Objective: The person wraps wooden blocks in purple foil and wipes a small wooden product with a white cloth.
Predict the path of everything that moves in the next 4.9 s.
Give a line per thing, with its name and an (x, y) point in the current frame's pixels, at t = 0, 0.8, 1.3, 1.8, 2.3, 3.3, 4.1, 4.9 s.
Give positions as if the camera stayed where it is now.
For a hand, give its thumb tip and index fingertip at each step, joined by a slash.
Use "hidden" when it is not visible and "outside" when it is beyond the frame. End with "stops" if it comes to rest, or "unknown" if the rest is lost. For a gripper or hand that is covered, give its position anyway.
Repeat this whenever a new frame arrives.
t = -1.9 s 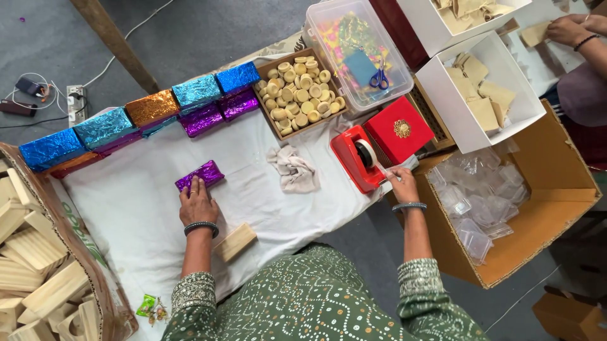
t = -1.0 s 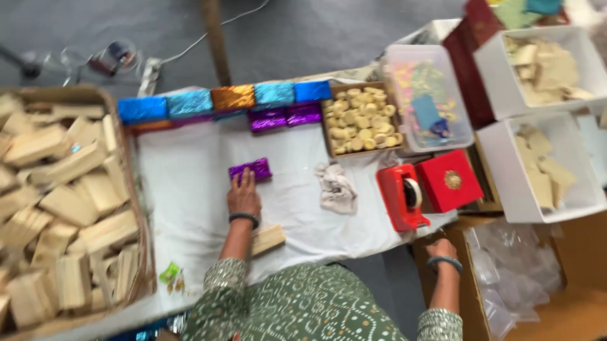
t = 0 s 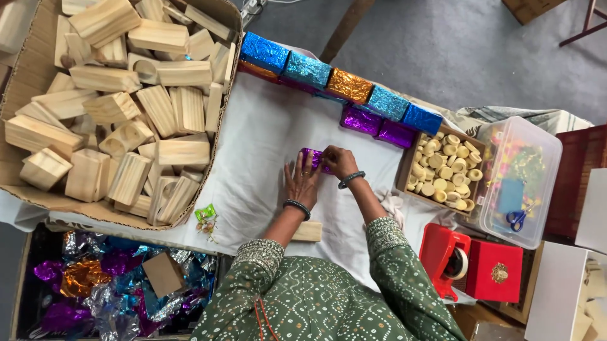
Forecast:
purple foil-wrapped block: (319, 161) (321, 161) (321, 160) (327, 159) (327, 166) (318, 163) (323, 96) (312, 87)
left hand: (309, 183)/(321, 162) (308, 182)/(322, 162) (316, 184)/(319, 160) (302, 150)/(304, 149) (309, 164)/(300, 155) (301, 165)/(295, 152) (266, 173)/(271, 171) (261, 172)/(268, 173)
right hand: (324, 158)/(325, 154) (322, 156)/(343, 153) (345, 162)/(346, 167) (340, 170)/(346, 154) (345, 170)/(351, 162) (327, 165)/(333, 162) (333, 105)/(341, 108) (320, 102)/(318, 95)

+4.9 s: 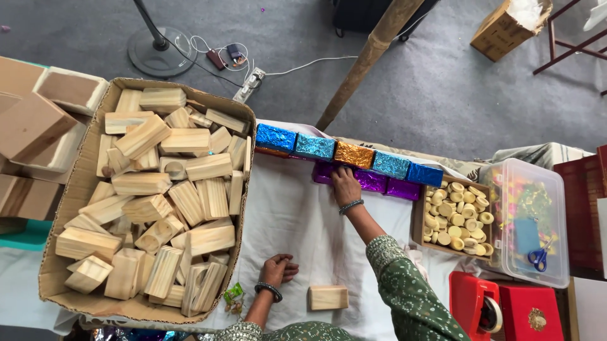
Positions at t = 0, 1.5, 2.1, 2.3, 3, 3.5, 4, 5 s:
white wiping cloth: (415, 260) (415, 260) (415, 260) (415, 260) (415, 260) (415, 260) (415, 260) (314, 232)
left hand: (286, 257)/(292, 256) (286, 261)/(292, 260) (287, 258)/(292, 257) (286, 258)/(291, 256) (287, 259)/(293, 257) (290, 262)/(295, 261) (271, 288)/(272, 298) (314, 261)/(324, 248)
right hand: (336, 182)/(333, 175) (327, 185)/(323, 171) (338, 211)/(342, 191) (344, 200)/(346, 179) (345, 184)/(345, 171) (344, 216)/(348, 198) (379, 289)/(381, 283) (319, 228)/(324, 229)

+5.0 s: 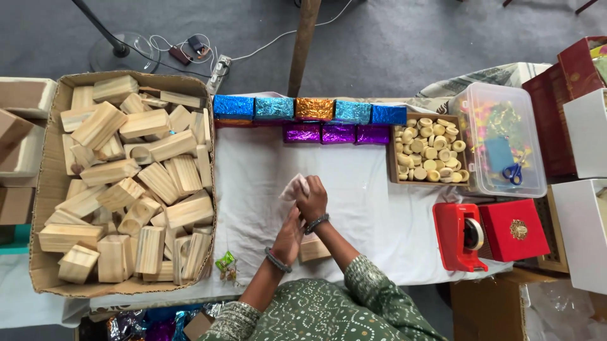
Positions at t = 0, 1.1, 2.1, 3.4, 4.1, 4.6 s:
white wiping cloth: (297, 189) (295, 209) (288, 213) (332, 220) stops
small green candy packet: (225, 260) (225, 260) (225, 260) (225, 260) (247, 241) hidden
left hand: (296, 209)/(305, 198) (284, 204)/(295, 194) (262, 201)/(281, 189) (217, 285)/(215, 279) (248, 277)/(234, 282) (253, 276)/(249, 279)
right hand: (297, 180)/(303, 182) (296, 211)/(299, 198) (292, 214)/(295, 203) (271, 247)/(265, 243) (252, 245)/(256, 238) (257, 251)/(256, 245)

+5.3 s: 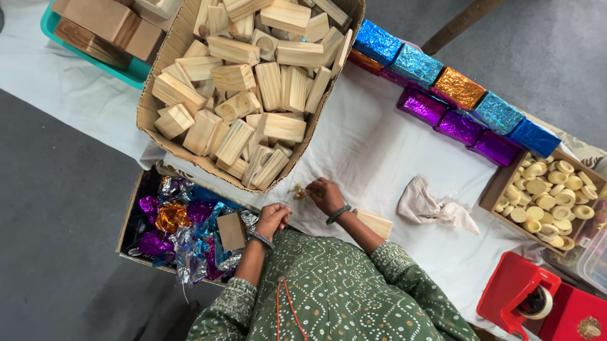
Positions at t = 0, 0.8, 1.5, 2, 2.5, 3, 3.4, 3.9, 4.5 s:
white wiping cloth: (432, 207) (432, 207) (432, 207) (432, 207) (432, 207) (432, 207) (440, 206) (422, 186) (393, 178)
small gold earrings: (300, 192) (301, 191) (285, 193) (286, 191) (281, 193) (292, 188) stops
left hand: (289, 208)/(290, 213) (294, 191)/(291, 186) (279, 198)/(278, 193) (307, 200)/(306, 197) (291, 207)/(289, 202) (299, 232)/(297, 220) (311, 211)/(298, 216) (358, 176)/(371, 174) (383, 185)/(390, 175)
right hand: (308, 192)/(307, 188) (313, 193)/(316, 186) (316, 192)/(315, 188) (309, 191)/(307, 190) (412, 72)/(411, 71) (403, 151)/(401, 160) (426, 220)/(424, 223) (412, 204)/(420, 191) (388, 193)/(396, 184)

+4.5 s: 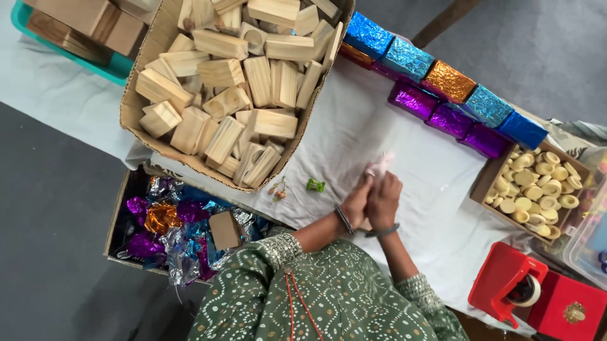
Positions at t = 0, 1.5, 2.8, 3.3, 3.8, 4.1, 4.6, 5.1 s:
white wiping cloth: (379, 168) (224, 185) (376, 175) (363, 171) (359, 180) (358, 171) (440, 197) (440, 212)
small green candy packet: (316, 186) (316, 186) (316, 186) (316, 186) (316, 186) (316, 186) (316, 182) (331, 186)
left hand: (370, 174)/(377, 164) (202, 169)/(219, 174) (378, 170)/(380, 154) (362, 160)/(364, 161) (355, 162)/(358, 174) (350, 158)/(365, 166) (312, 188)/(318, 173) (329, 182)/(332, 169)
right hand: (376, 182)/(383, 172) (281, 179)/(276, 185) (381, 175)/(371, 177) (361, 202)/(358, 182) (367, 179)/(363, 184) (353, 186)/(358, 168) (444, 196)/(451, 193) (390, 195)/(396, 186)

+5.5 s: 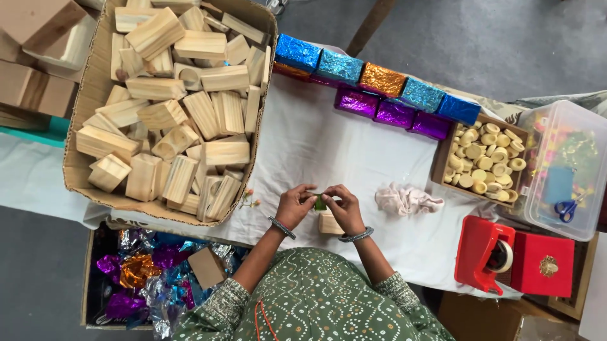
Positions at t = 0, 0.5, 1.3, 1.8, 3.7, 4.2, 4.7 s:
small green candy packet: (320, 202) (313, 210) (305, 196) (308, 188) hidden hidden hidden
left hand: (315, 199)/(316, 186) (313, 200)/(311, 200) (301, 184)/(303, 184) (302, 177)/(305, 178) unknown
right hand: (323, 197)/(323, 195) (317, 206)/(319, 204) (318, 208)/(319, 205) (319, 212)/(319, 205) (401, 286)/(424, 291) unknown

